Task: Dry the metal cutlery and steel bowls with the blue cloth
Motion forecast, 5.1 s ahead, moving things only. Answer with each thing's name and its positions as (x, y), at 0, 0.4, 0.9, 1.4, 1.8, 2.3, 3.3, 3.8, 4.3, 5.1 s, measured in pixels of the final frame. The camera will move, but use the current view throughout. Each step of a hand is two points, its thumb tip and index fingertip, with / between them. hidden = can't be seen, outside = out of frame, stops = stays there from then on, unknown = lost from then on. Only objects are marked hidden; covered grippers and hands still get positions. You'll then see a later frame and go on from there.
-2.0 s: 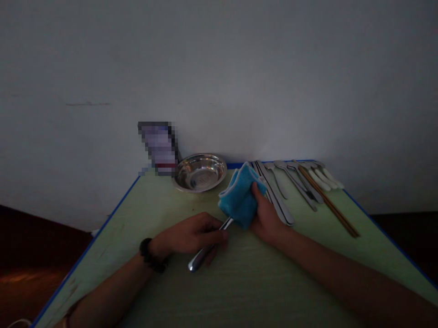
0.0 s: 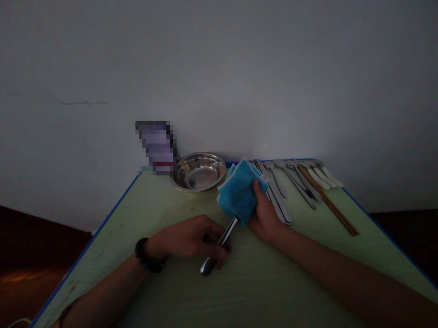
blue cloth with white trim: (240, 192) (237, 195) (243, 185) (285, 116) (282, 129) (251, 144) (264, 142) (297, 126) (275, 135) (251, 145)
steel table knife: (237, 220) (236, 214) (236, 203) (257, 165) (257, 174) (247, 177) (252, 178) (263, 174) (248, 185) (252, 177)
left hand: (228, 259)/(226, 262) (233, 235)/(226, 251) (224, 215)/(226, 230) (248, 195)/(252, 212) (256, 204)/(260, 212) (248, 198)/(248, 211) (251, 195)/(257, 217) (251, 198)/(262, 223) (256, 201)/(258, 221) (253, 202)/(253, 223)
right hand: (253, 180)/(241, 182) (251, 183)/(242, 180) (256, 174)/(248, 174) (285, 88)/(270, 102) (275, 106)/(269, 118) (259, 125)/(254, 130) (259, 127)/(259, 137) (283, 111)/(279, 118) unknown

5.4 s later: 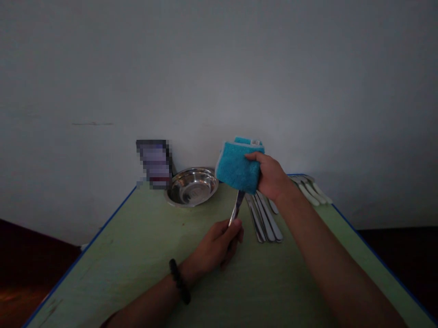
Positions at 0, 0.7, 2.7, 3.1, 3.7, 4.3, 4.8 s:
blue cloth with white trim: (239, 165) (229, 166) (248, 159) (246, 166) (236, 172) (224, 179) (222, 182)
steel table knife: (240, 196) (235, 198) (252, 194) (246, 197) (237, 200) (231, 194) (228, 193)
left hand: (240, 220)/(240, 241) (237, 215)/(240, 236) (248, 232)/(253, 241) (247, 236)/(251, 243) (243, 224)/(245, 233) (225, 202)/(234, 226) (225, 204)/(226, 215)
right hand: (246, 155)/(243, 152) (239, 156)/(235, 152) (262, 138)/(251, 147) (249, 147)/(243, 154) unknown

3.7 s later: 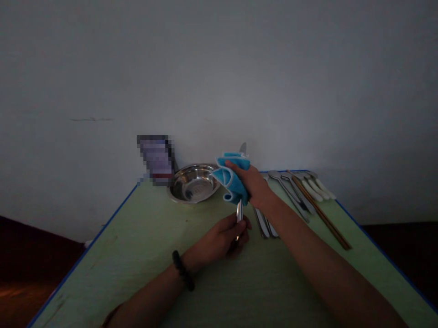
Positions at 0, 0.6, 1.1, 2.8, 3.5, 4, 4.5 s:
blue cloth with white trim: (238, 169) (227, 176) (225, 179) hidden (252, 171) (259, 167) (257, 169)
steel table knife: (240, 197) (234, 191) (231, 190) (238, 193) (243, 195) stops
left hand: (246, 221)/(248, 229) (228, 199)/(237, 223) (228, 200)/(229, 212) (238, 206)/(240, 221) (240, 210)/(242, 227) stops

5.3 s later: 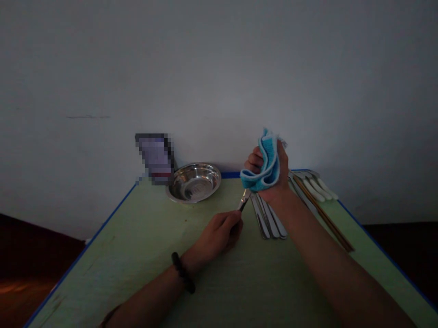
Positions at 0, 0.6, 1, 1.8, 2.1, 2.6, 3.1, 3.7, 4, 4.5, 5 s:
blue cloth with white trim: (265, 164) (259, 166) (255, 168) (246, 175) (285, 155) (254, 171) (256, 163) (237, 168) (240, 164) (242, 167) (238, 170)
steel table knife: (247, 193) (237, 194) (243, 195) (238, 195) (257, 187) (245, 190) (250, 190) (242, 191) stops
left hand: (240, 210)/(239, 233) (235, 205)/(231, 228) (237, 205)/(232, 230) (234, 211)/(230, 228) (235, 210)/(239, 236) (235, 207)/(235, 236) (239, 209)/(235, 236) (235, 205)/(233, 232) (240, 210)/(236, 238) (240, 210)/(238, 237) (237, 208)/(235, 235)

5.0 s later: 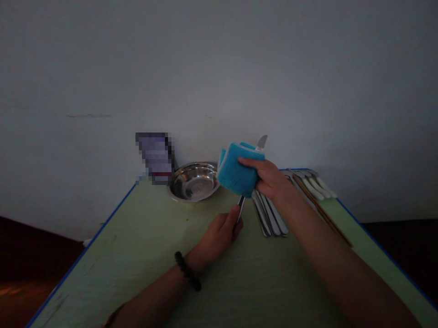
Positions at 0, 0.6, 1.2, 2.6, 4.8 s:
blue cloth with white trim: (240, 169) (225, 177) (226, 173) (247, 156) (248, 162)
steel table knife: (245, 191) (233, 187) (234, 186) (243, 191) (242, 189)
left hand: (238, 207)/(237, 233) (235, 196)/(234, 218) (232, 198)/(236, 211) (237, 204)/(239, 224) (240, 203)/(238, 223)
right hand: (239, 158)/(241, 153) (225, 167)/(224, 165) (226, 167)/(223, 164) (261, 137)/(251, 142) (255, 146)/(243, 155)

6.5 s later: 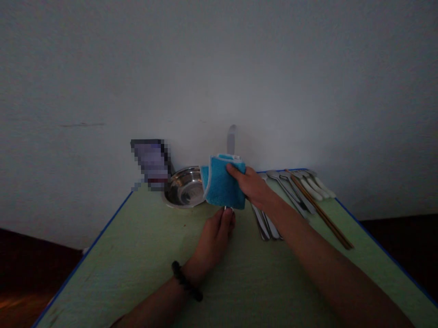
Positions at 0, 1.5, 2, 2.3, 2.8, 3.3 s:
blue cloth with white trim: (224, 181) (233, 179) (244, 163) (260, 151) (267, 148) hidden
steel table knife: (229, 185) (240, 196) (246, 192) (252, 188) (252, 185) (242, 193)
left hand: (232, 211)/(232, 226) (242, 216)/(241, 235) (245, 225)/(239, 245) (243, 223)/(247, 233) (238, 216)/(239, 239) (239, 211)/(239, 235)
right hand: (226, 167)/(223, 175) (235, 165)/(232, 167) (252, 148)/(246, 149) (272, 134)/(261, 135) (281, 129)/(264, 138) unknown

